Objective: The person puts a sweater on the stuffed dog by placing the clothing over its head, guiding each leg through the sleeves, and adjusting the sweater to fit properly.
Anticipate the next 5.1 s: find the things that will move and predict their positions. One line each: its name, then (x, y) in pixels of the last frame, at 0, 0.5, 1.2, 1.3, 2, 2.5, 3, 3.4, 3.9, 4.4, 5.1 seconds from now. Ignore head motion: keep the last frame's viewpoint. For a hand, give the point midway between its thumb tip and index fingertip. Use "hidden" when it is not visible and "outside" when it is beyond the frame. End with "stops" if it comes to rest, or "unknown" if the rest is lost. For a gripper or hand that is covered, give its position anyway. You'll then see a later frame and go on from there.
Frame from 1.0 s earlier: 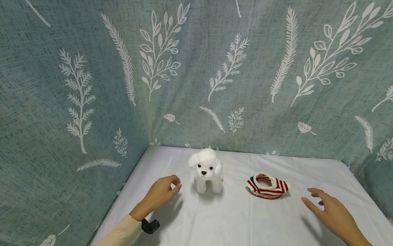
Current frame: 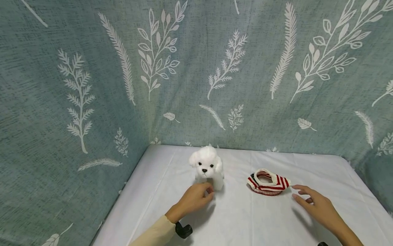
red and white striped sweater: (268, 183) (268, 183) (268, 183) (268, 183) (268, 183) (268, 185) (268, 185) (268, 186) (269, 187) (269, 186) (270, 174)
left hand: (209, 192) (227, 193) (243, 181) (245, 179) (256, 182) (255, 182) (257, 181) (256, 180) (257, 183) (256, 182) (256, 171)
right hand: (286, 189) (282, 186) (273, 180) (272, 180) (264, 176) (266, 177) (265, 181) (264, 178) (263, 182) (263, 180) (264, 168)

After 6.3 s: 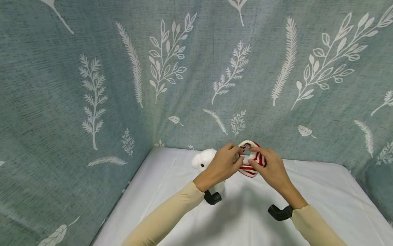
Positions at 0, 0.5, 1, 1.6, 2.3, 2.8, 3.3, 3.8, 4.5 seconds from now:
white stuffed dog: (204, 163) (204, 163) (204, 163) (204, 163) (204, 163) (204, 163) (208, 174) stops
red and white striped sweater: (249, 159) (237, 157) (226, 155) (212, 154) (208, 159) (207, 161) (208, 169) (213, 171) (213, 171)
left hand: (238, 157) (225, 153) (214, 152) (201, 150) (196, 155) (191, 160) (198, 168) (204, 164) (202, 163)
right hand: (244, 155) (231, 153) (219, 151) (207, 151) (205, 152) (207, 156) (213, 160) stops

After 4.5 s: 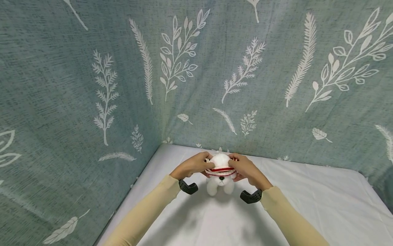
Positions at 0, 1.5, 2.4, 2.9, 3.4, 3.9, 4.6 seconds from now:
white stuffed dog: (220, 176) (222, 170) (225, 169) stops

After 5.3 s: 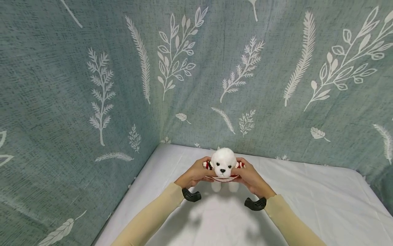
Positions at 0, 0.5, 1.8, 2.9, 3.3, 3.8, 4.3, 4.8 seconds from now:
white stuffed dog: (223, 169) (224, 168) (224, 169) (224, 169) (226, 170) (229, 173) (232, 180) (234, 188)
red and white striped sweater: (224, 178) (224, 177) (226, 181) (224, 181) (226, 179) (229, 179) (232, 178) (233, 175)
left hand: (212, 167) (212, 163) (215, 169) (215, 166) (216, 165) (219, 168) (220, 172) (223, 174)
right hand: (226, 165) (227, 163) (225, 169) (225, 170) (226, 167) (228, 169) (231, 172) (232, 174)

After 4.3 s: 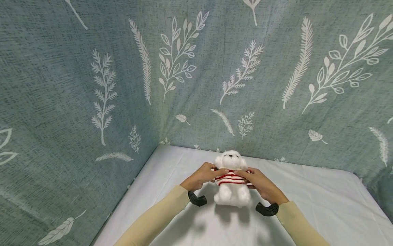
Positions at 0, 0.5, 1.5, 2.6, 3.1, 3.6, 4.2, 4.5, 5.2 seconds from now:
white stuffed dog: (232, 180) (233, 188) (231, 190) (227, 194) (230, 196) stops
red and white striped sweater: (232, 178) (233, 176) (230, 174) (233, 174) (238, 176) (241, 177) (241, 179) (240, 180) (238, 182)
left hand: (219, 173) (223, 175) (216, 171) (227, 181) (232, 184) (233, 184) (233, 177) (231, 180) (228, 185)
right hand: (230, 173) (232, 175) (238, 169) (232, 181) (236, 182) (239, 178) (239, 180) (238, 178) (241, 177)

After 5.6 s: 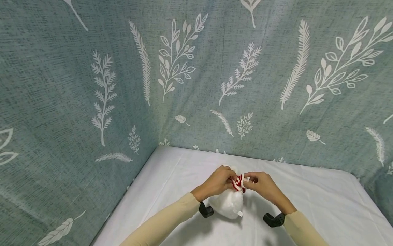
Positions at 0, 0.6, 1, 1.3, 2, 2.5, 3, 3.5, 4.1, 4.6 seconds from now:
white stuffed dog: (230, 197) (230, 197) (230, 197) (232, 197) (236, 196) (236, 197) (237, 195) (237, 196) (237, 196) (240, 195)
right hand: (238, 179) (240, 189) (239, 188) (243, 187) (244, 182) (240, 184) (245, 184) (239, 182) (241, 184) (244, 185)

